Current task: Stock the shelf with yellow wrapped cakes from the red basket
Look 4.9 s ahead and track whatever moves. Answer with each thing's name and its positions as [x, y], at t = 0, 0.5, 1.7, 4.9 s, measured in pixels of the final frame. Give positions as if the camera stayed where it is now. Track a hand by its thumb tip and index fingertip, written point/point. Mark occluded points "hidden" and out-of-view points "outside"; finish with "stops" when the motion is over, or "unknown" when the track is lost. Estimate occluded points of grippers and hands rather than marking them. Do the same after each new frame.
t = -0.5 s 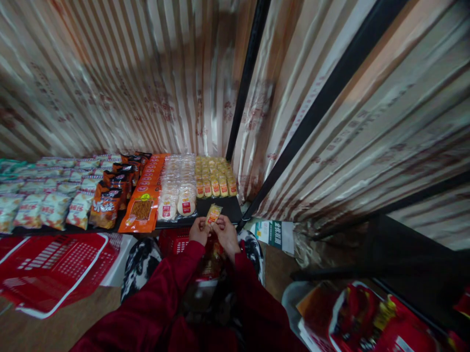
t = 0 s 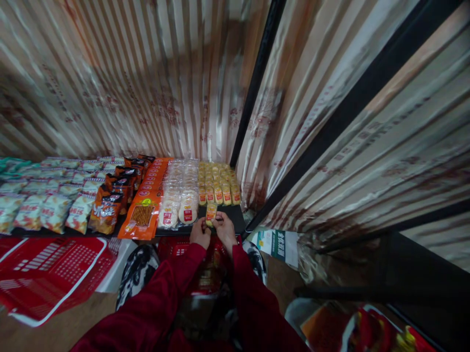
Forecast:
yellow wrapped cake: [211, 213] [206, 203] stops
left hand: [208, 231]/[207, 220] [206, 226]/[206, 215] [207, 217]/[204, 208] unknown
right hand: [213, 220]/[214, 216] [209, 211]/[209, 206] [209, 211]/[207, 203] unknown

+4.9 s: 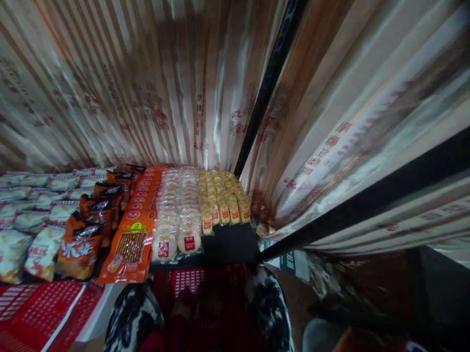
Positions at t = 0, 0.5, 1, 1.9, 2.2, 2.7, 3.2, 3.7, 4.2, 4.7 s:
yellow wrapped cake: hidden hidden [203, 305] [214, 301] [218, 296] [220, 280] [220, 268] [224, 251] [222, 228] [217, 223]

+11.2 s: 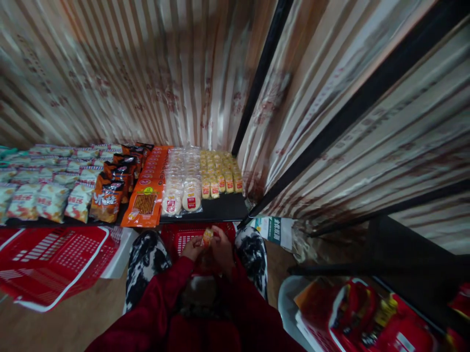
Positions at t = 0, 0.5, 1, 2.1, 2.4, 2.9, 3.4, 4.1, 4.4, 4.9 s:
yellow wrapped cake: [207, 237] [214, 227] [220, 216] [223, 195] [224, 190] stops
left hand: [210, 247]/[205, 239] [218, 237]/[212, 230] [219, 226]/[218, 219] [214, 208]/[220, 196] [216, 208]/[219, 196] [216, 207]/[220, 197] [217, 208]/[220, 198] [223, 205]/[226, 196] stops
right hand: [214, 239]/[211, 228] [219, 234]/[219, 224] [224, 224]/[225, 215] unknown

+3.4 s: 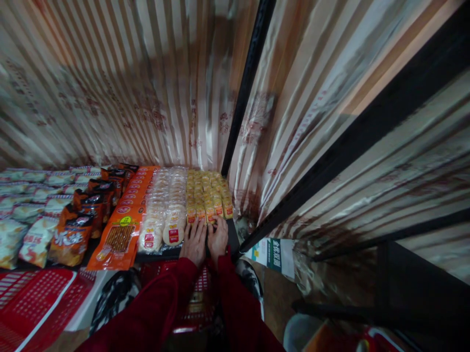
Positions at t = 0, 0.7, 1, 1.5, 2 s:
left hand: [202, 239]/[206, 226] [210, 235]/[213, 224] stops

